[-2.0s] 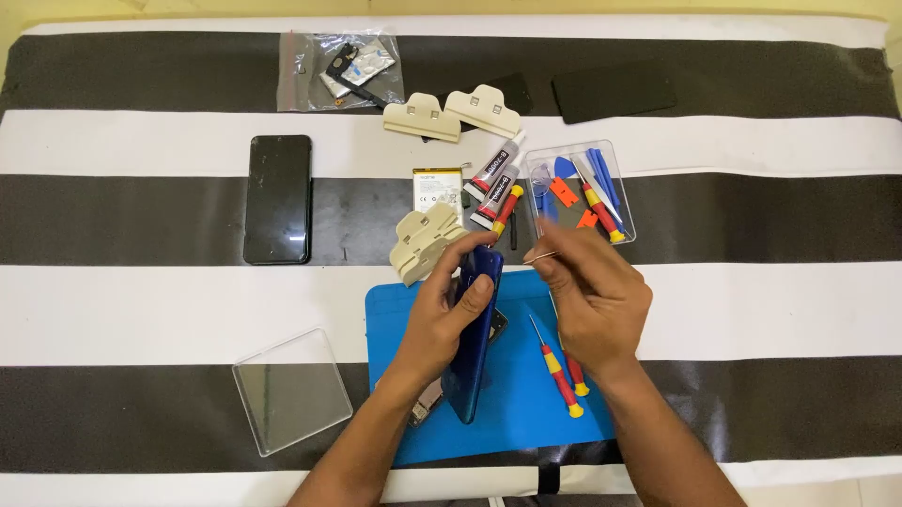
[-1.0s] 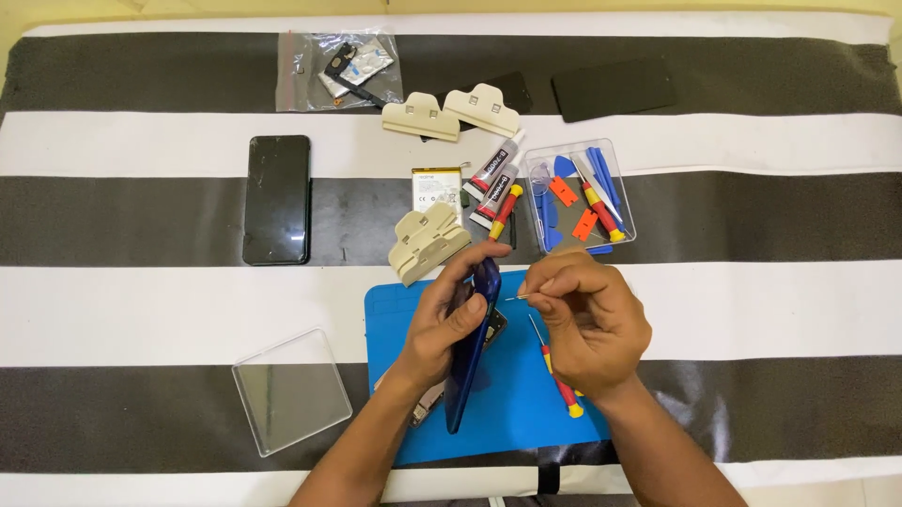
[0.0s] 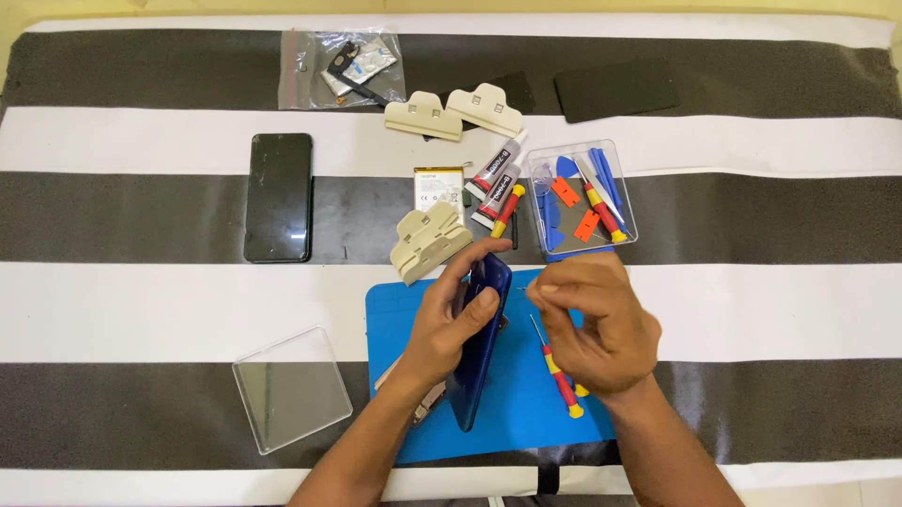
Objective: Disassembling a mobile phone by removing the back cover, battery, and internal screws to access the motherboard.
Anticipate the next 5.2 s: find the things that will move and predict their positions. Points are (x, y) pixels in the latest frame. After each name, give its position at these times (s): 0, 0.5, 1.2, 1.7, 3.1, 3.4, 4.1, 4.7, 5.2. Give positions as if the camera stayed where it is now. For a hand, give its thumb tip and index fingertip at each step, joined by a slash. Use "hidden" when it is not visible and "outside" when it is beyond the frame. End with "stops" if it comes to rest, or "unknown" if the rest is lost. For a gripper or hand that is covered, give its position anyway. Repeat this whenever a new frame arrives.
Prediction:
blue smartphone: (481, 341) (480, 341) (473, 335) (473, 336) (488, 359) (478, 354) (474, 343) (470, 338) (473, 349)
metal SIM ejector pin: (526, 289) (517, 289) (507, 274) (504, 275) (510, 309) (498, 320) (492, 315) (502, 306) (510, 299)
left hand: (490, 279)/(506, 230) (492, 282)/(505, 231) (489, 269)/(495, 233) (487, 268)/(490, 238) (476, 291)/(483, 265) (458, 293)/(468, 262) (457, 292)/(454, 265) (460, 296)/(452, 264) (490, 295)/(484, 266)
right hand: (535, 280)/(540, 293) (529, 280)/(530, 293) (511, 256)/(517, 291) (511, 264)/(515, 296) (522, 296)/(537, 312) (506, 324)/(514, 337) (491, 327)/(505, 335) (496, 308)/(489, 302) (521, 290)/(507, 293)

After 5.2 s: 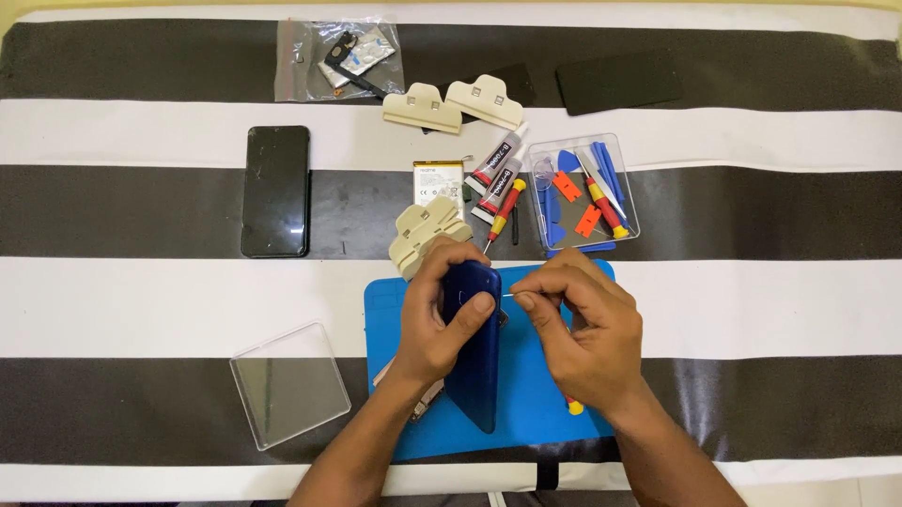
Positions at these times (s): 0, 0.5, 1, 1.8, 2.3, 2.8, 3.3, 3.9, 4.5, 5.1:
metal SIM ejector pin: (512, 294) (513, 296) (505, 294) (499, 286) stops
left hand: (492, 290)/(485, 261) (493, 289)/(489, 260) (492, 284)/(488, 258) (486, 279)/(480, 254) (483, 272)/(480, 250) stops
right hand: (523, 285)/(508, 288) (522, 283)/(508, 291) (513, 285)/(501, 296) (502, 278)/(496, 292) stops

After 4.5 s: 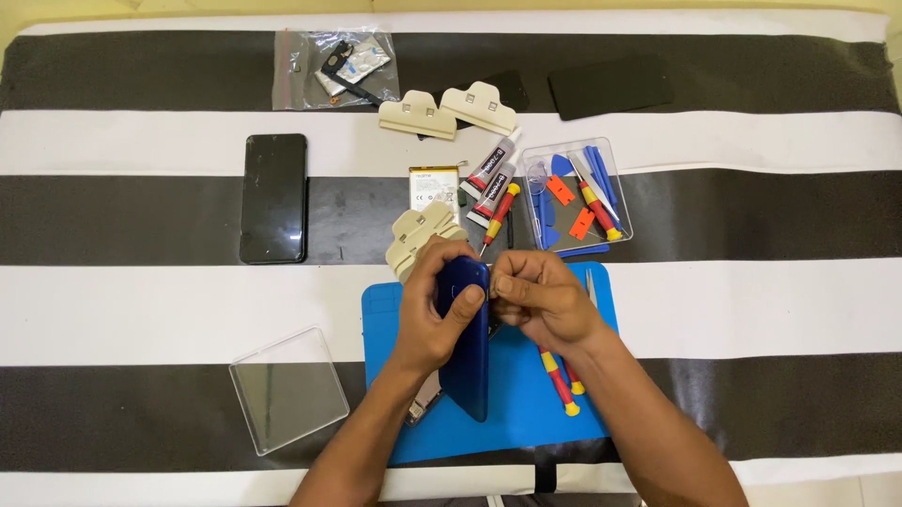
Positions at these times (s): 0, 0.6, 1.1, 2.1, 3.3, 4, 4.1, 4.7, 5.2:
blue smartphone: (465, 338) (464, 331) (463, 335) (466, 334) (436, 322) (454, 340) (453, 340) (466, 325) (472, 319)
metal SIM ejector pin: (493, 287) (490, 286) (491, 286) (489, 284) (429, 339) (446, 338) (447, 337) (498, 261) (493, 257)
left hand: (479, 276)/(478, 255) (478, 273)/(471, 249) (476, 275)/(472, 251) (470, 284)/(466, 258) (417, 260)/(430, 294) (424, 258)/(443, 293) (425, 257)/(445, 292) (385, 257)/(442, 264) (440, 268)/(447, 269)
right hand: (491, 280)/(498, 296) (494, 276)/(497, 295) (491, 280)/(505, 295) (494, 278)/(491, 290) (436, 352)/(440, 344) (450, 328)/(447, 336) (450, 327)/(447, 335) (510, 255)/(505, 249) (480, 287)/(483, 287)

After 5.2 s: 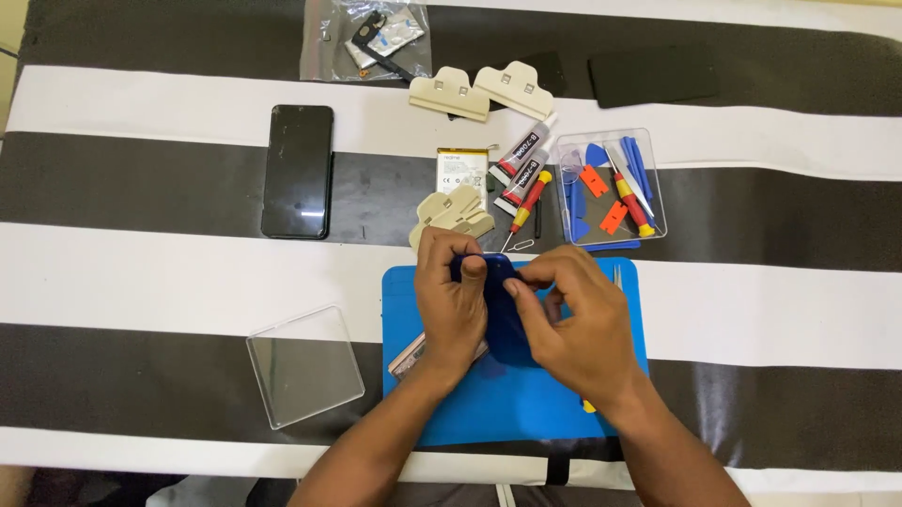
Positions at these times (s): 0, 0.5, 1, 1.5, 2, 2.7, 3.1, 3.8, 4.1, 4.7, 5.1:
blue smartphone: (502, 310) (507, 323) (440, 245) (395, 166) (302, 249) (317, 190) (372, 200) (404, 176) stops
black SIM tray: hidden hidden (598, 224) (583, 236) (491, 265) hidden hidden (457, 205) hidden hidden hidden
cream plastic clamp: (447, 211) (447, 211) (447, 211) (425, 137) (448, 106) stops
cream plastic clamp: (475, 225) (475, 225) (475, 225) (475, 225) (475, 225) (388, 229) (498, 149) (499, 135) stops
left hand: (475, 255)/(477, 257) (503, 243)/(492, 258) (370, 205)/(385, 210) (403, 198)/(384, 176) (219, 312)/(220, 273) (290, 219)/(273, 198) (389, 236)/(369, 219) (387, 221)/(381, 206) (336, 199)/(267, 160) (324, 195)/(261, 154) (330, 203)/(267, 159)
right hand: (512, 278)/(515, 278) (537, 293)/(534, 297) (625, 224)/(620, 223) (599, 236)/(596, 222) (503, 255)/(504, 251) (412, 228)/(410, 229) (521, 153)/(519, 152) (471, 196)/(463, 193) (432, 205)/(429, 199) (367, 187)/(365, 183) (307, 156)/(304, 158)

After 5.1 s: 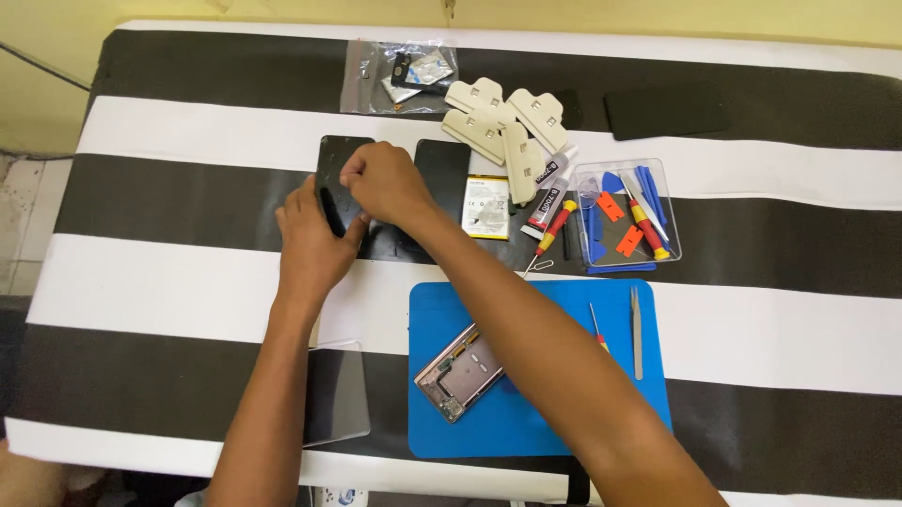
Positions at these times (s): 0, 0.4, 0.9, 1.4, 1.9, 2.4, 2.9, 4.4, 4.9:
opened pink phone with exposed internals: (468, 365) (468, 365) (468, 365) (497, 348) (498, 368) (497, 370) (497, 370) (516, 343) (511, 330)
small white SIM card: (526, 302) (526, 302) (526, 302) (497, 293) (464, 284) (426, 273) (353, 185) stops
left hand: (368, 222)/(313, 182) (357, 227)/(319, 182) (385, 285)/(367, 249) (493, 396)/(500, 356) (487, 324)/(493, 301) (437, 264)/(446, 260) (331, 198)/(325, 204) (537, 358)/(505, 305) (536, 349)/(502, 289)
right hand: (348, 179)/(345, 181) (451, 246)/(431, 229) (629, 374)/(589, 366) (541, 306)/(523, 289) (555, 301)/(544, 296) (490, 276)/(481, 271) (587, 308)/(568, 302) (541, 396)/(530, 344) (534, 404)/(534, 339)

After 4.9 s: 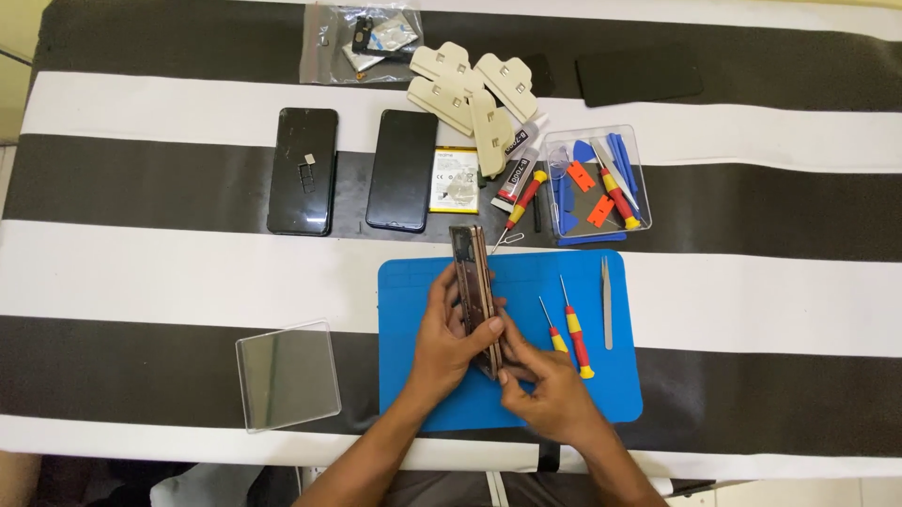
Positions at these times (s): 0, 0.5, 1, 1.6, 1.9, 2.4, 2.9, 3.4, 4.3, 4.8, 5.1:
opened pink phone with exposed internals: (476, 303) (475, 300) (475, 298) (484, 308) (486, 323) (483, 341) stops
cream plastic clamp: (441, 103) (441, 103) (441, 103) (441, 103) (441, 103) (441, 103) (441, 103) (403, 83) (417, 77) stops
cream plastic clamp: (490, 132) (490, 132) (490, 132) (490, 132) (490, 132) (490, 132) (490, 132) (488, 121) (473, 84) stops
red and yellow screwdriver: (557, 341) (557, 341) (557, 341) hidden hidden hidden (569, 325) (555, 334) stops
red and yellow screwdriver: (575, 332) (575, 332) (575, 332) (575, 332) (575, 332) (578, 315) (579, 307) (592, 317) stops
left hand: (499, 321)/(467, 262) (490, 320)/(458, 262) (497, 319)/(459, 265) (458, 319)/(418, 262) (434, 336)/(420, 307) (421, 333)/(417, 321) (471, 227)/(496, 185) (485, 108)/(490, 78) outside (339, 6)/outside outside
right hand: (501, 376)/(501, 312) (504, 372)/(497, 309) (496, 371)/(496, 317) (545, 336)/(529, 308) (541, 324)/(521, 303) (525, 326)/(525, 301) (562, 334)/(576, 327) (594, 246)/(591, 233) (578, 264)/(570, 254) (589, 252)/(580, 243) (663, 190)/(657, 172)

